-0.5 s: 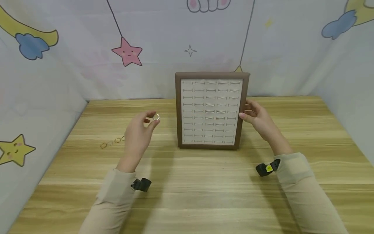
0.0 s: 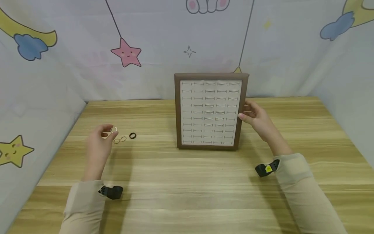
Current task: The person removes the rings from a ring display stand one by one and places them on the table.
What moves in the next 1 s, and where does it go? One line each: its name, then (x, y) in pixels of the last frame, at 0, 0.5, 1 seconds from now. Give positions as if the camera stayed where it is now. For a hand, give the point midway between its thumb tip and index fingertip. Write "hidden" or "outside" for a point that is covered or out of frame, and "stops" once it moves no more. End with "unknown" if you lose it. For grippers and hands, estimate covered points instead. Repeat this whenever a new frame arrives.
silver ring: (114, 129) (98, 147) (93, 152)
left hand: (114, 128) (99, 144) (93, 151)

